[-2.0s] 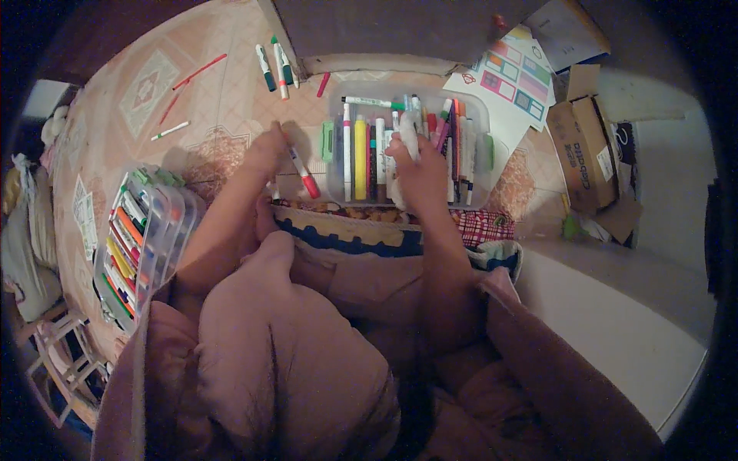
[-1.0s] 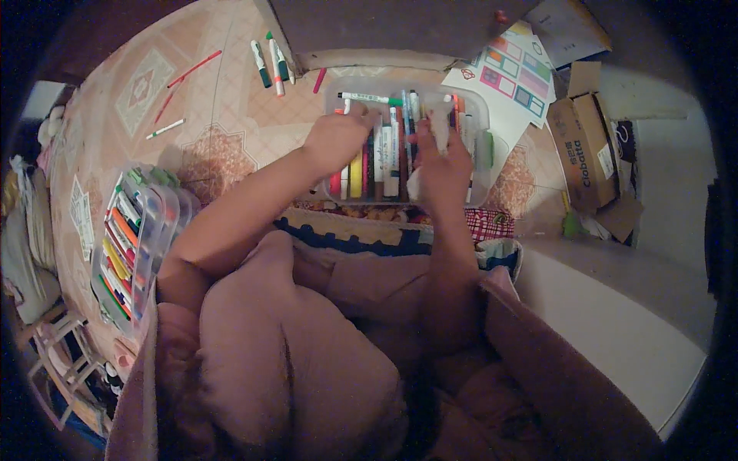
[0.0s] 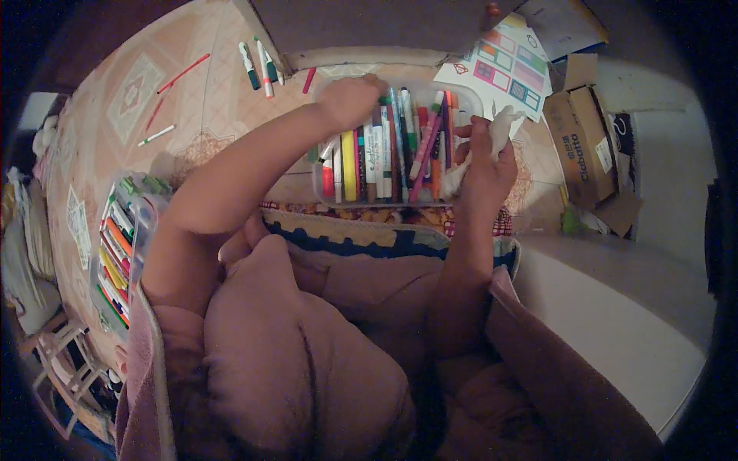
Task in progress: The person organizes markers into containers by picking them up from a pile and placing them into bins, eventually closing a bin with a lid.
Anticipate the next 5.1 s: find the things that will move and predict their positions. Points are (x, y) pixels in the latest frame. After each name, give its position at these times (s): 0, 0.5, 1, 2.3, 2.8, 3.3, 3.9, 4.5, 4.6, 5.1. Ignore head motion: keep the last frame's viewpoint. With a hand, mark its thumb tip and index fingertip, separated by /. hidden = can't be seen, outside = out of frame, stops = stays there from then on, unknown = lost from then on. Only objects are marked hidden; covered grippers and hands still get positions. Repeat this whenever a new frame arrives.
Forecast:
crumpled white wipe: (490, 141) (496, 142) (502, 143) (517, 146) (493, 137) (505, 140) (494, 134) (455, 126) (455, 126) (447, 129)
clear tray of markers with green latches: (398, 144) (398, 144) (398, 144) (398, 144) (396, 141) (346, 133) (128, 210) (109, 264) stops
white marker with orange tip: hidden (366, 143) (369, 144) (64, 283) stops
left hand: (368, 107)/(380, 92) (389, 111)/(412, 97) (395, 111)/(415, 91) (330, 103)/(328, 82) (324, 144)/(311, 131) (244, 156)/(242, 141) (87, 290)/(83, 272) (87, 335)/(89, 325) (85, 332)/(87, 323) (85, 326)/(88, 319)

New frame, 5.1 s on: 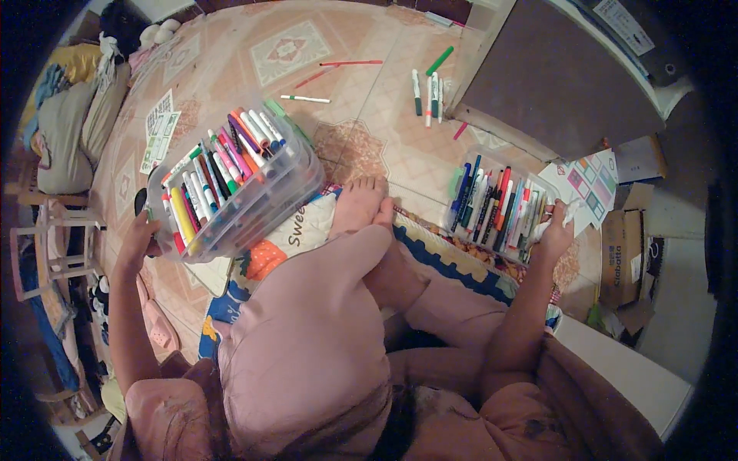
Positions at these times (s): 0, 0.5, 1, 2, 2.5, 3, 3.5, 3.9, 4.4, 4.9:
crumpled white wipe: (553, 219) (551, 218) (544, 226) (556, 222) (559, 219) (562, 221) (564, 218) (567, 216) (565, 221) (525, 223)
bright green marker: (439, 61) (439, 61) (439, 61) (439, 61) (439, 61) (439, 61) (439, 61) (439, 61) (438, 92) (435, 131)
white marker with orange cap: (429, 101) (429, 101) (429, 101) (429, 101) (429, 101) (429, 101) (426, 98) (421, 138) (394, 146) (394, 146)
white marker with dark green cap: (435, 96) (435, 96) (435, 96) (435, 96) (435, 96) (435, 96) (433, 97) (432, 139) (456, 181) (456, 181)
thin white marker with green tip: (306, 99) (306, 99) (306, 99) (312, 81) (349, 65) hidden hidden hidden (416, 159) (416, 159)
thin red pen: (351, 63) (351, 63) (351, 63) (351, 63) (361, 63) (387, 73) (419, 87) (419, 120) (397, 118) (374, 116)
left hand: (157, 219)/(162, 216) (153, 206)/(140, 188) (315, 58)/(331, 42) (304, 84)/(299, 78) (345, 73)/(342, 65) (426, 89)/(412, 74) (417, 113)/(407, 94) (417, 149)/(411, 117) (423, 81)/(421, 71) (428, 166)/(424, 170)
right hand: (560, 203)/(557, 201) (555, 200)/(552, 199) (537, 217)/(534, 219) (552, 214)/(547, 218) (555, 209)/(550, 212) (557, 214)/(552, 216) (558, 211)/(555, 212) (560, 209)/(556, 211) (559, 214)/(553, 217) (548, 211)/(535, 202)

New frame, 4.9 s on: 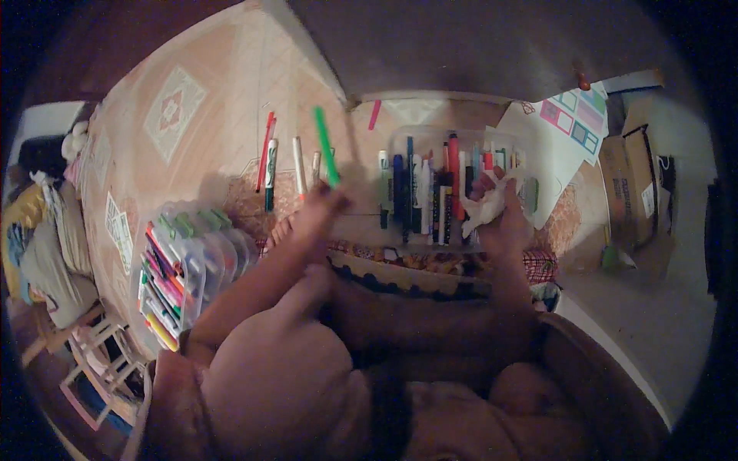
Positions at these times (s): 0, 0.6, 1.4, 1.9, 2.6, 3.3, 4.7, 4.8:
crumpled white wipe: (487, 205) (424, 253) (474, 230) (487, 197) (468, 255) (496, 206) (478, 250) (474, 248)
bright green marker: (326, 146) (405, 298) (484, 207) (474, 175) (482, 212) stops
thin white marker with green tip: (325, 184) (325, 184) (327, 171) (362, 154) (440, 287) (434, 208) stops
slim grey-white pen: (316, 168) (316, 168) (316, 168) (316, 168) (316, 168) (316, 168) (449, 282) (444, 281)
left hand: (341, 186)/(342, 187) (390, 299)/(397, 279) (357, 203)/(348, 192) (355, 191)/(349, 189) (441, 284)/(433, 297) (415, 227)/(402, 215) (445, 283)/(442, 280) (445, 282)/(441, 277)
right hand: (514, 182)/(495, 172) (422, 236)/(417, 232) (478, 197)/(476, 188) (482, 183)/(482, 176) (486, 199)/(470, 198) (507, 191)/(497, 174) (503, 199)/(483, 193) (504, 198)/(483, 191)

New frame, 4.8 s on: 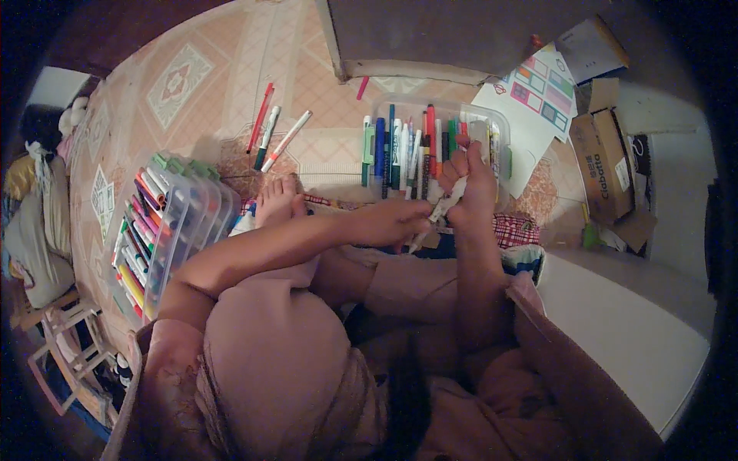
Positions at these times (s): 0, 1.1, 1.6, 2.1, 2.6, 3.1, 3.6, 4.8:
crumpled white wipe: (454, 192) (459, 174) (476, 173) (473, 176) (464, 177) (462, 179) (466, 177) (479, 171)
white marker with orange cap: (287, 142) (287, 142) (287, 142) (287, 142) (287, 142) (287, 142) (287, 142) (452, 192)
slim grey-white pen: (427, 227) (463, 159) (419, 164) stops
short pink stick: (362, 88) (362, 88) (362, 88) (346, 89) (370, 95) (382, 92) (410, 112) (410, 112)
left hand: (428, 228)/(424, 227) (433, 222)/(424, 206) (386, 160)/(380, 144) (353, 106)/(346, 103) (348, 110)/(350, 99) (366, 105)/(382, 90) (365, 101)/(362, 82) (440, 203)/(432, 221)
right hand: (479, 143)/(460, 138) (482, 150)/(455, 145) (516, 160)/(491, 142) (516, 158)/(487, 141) (506, 155)/(478, 142) (503, 152)/(474, 141) (507, 154)/(479, 142) (499, 145)/(481, 140)

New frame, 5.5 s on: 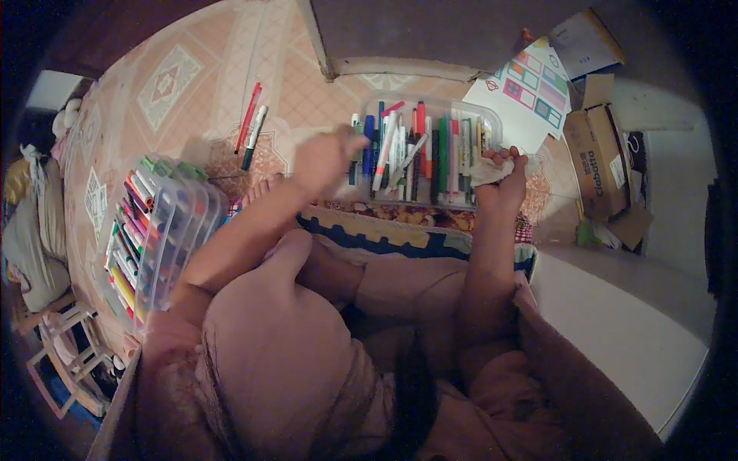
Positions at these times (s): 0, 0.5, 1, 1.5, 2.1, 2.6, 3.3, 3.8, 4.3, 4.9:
crumpled white wipe: (489, 169) (480, 169) (474, 170) (471, 170) (426, 174) (451, 177) (460, 156) (472, 179) (509, 172) (449, 171)
white marker with dark green cap: (254, 138) (259, 124) (265, 118) (267, 121) (408, 160) (419, 180) (422, 182) (432, 173) (412, 172) (432, 187)
thin red pen: (248, 116) (263, 104) (265, 104) (268, 104) (441, 143) (430, 188) (467, 149) (460, 183) (435, 171) (438, 156)
thin orange pencil: hidden (276, 99) (275, 98) (281, 97) hidden hidden hidden hidden (440, 144) hidden
left hand: (355, 142)/(342, 133) (252, 137)/(245, 127) (253, 133)/(249, 135) (258, 132)/(251, 132) (410, 188)/(402, 200) (431, 197)/(414, 222) (421, 201)/(406, 190) (438, 196)/(428, 209) (418, 196)/(407, 191) (432, 211)/(427, 200)
right hand: (524, 157)/(511, 150) (514, 152)/(500, 147) (507, 149)/(494, 146) (502, 147)/(490, 145) (428, 142)/(419, 136) (473, 144)/(457, 140) (460, 140)/(445, 142) (515, 147)/(492, 145) (542, 158)/(528, 155) (475, 138)/(456, 140)

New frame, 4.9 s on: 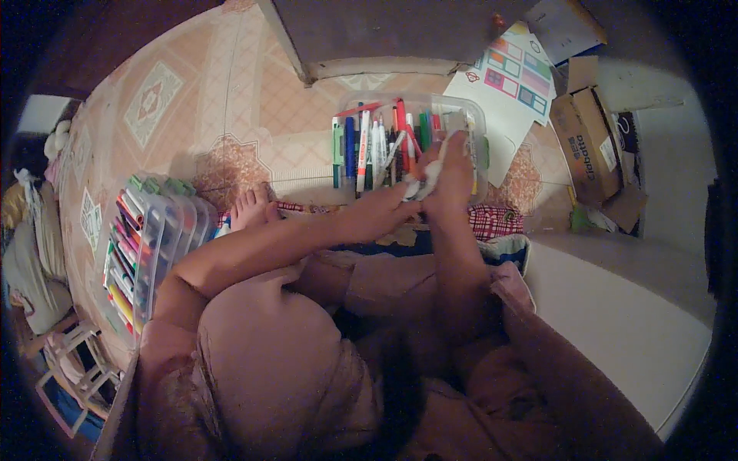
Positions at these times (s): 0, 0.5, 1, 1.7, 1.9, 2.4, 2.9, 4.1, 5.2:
crumpled white wipe: (436, 167) (457, 156) (373, 249) stops
white marker with dark green cap: (417, 184) (381, 158) (351, 146) (351, 146) (351, 146) (351, 146) (351, 146) (351, 146) hidden
white marker with dark green cap: (336, 152) (336, 152) (336, 152) (336, 152) (253, 145) (249, 142) hidden (316, 137) hidden
thin red pen: (414, 141) (414, 141) (376, 163) hidden hidden hidden hidden hidden hidden
left hand: (418, 209)/(414, 198) (383, 188)/(375, 164) (332, 178)/(330, 169) (299, 164)/(301, 148) (277, 163)/(276, 155) (267, 155)/(268, 150) (297, 143)/(305, 136) (338, 190)/(340, 168) (352, 202)/(347, 165)
right hand: (458, 133)/(439, 136) (466, 128)/(457, 130) (414, 167)/(429, 157) (364, 158)/(371, 141) (359, 165)/(360, 149) (331, 124)/(344, 117) (351, 170)/(356, 162) (318, 197)/(309, 173) (375, 174)/(377, 153)

